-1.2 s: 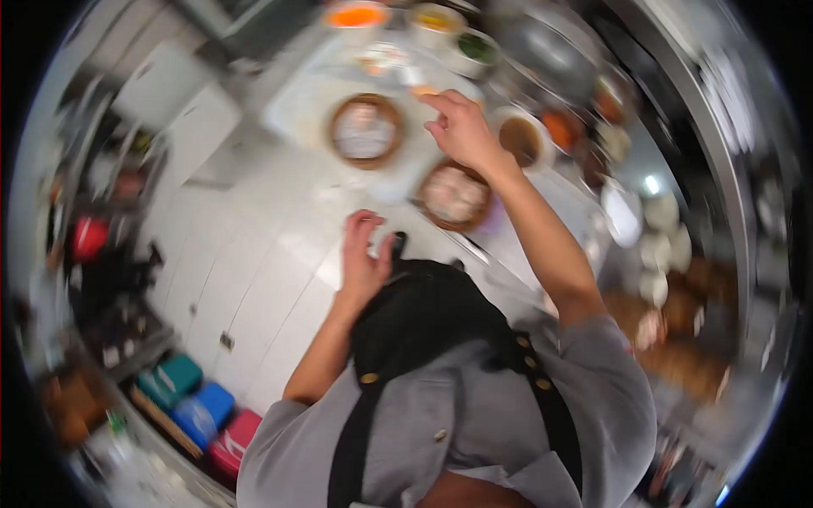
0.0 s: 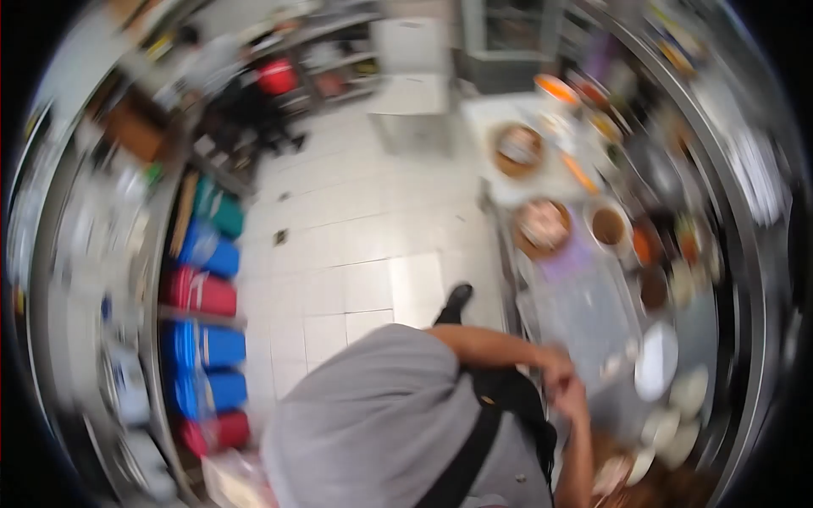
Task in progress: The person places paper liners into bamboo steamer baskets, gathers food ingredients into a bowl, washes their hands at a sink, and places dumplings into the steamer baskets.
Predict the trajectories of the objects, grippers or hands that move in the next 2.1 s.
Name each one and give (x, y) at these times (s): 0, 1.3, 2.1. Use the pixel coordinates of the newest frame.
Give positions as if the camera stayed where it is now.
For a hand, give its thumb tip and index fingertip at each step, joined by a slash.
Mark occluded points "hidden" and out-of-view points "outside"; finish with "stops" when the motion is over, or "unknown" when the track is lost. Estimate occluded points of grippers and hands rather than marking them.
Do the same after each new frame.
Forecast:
small pale pink dumpling: hidden (559, 393) (583, 367)
left hand: (550, 388)/(557, 383) (548, 391)/(562, 380) (567, 332)/(589, 328)
right hand: (553, 382)/(557, 378) (558, 406)/(567, 388) (582, 367)/(585, 359)

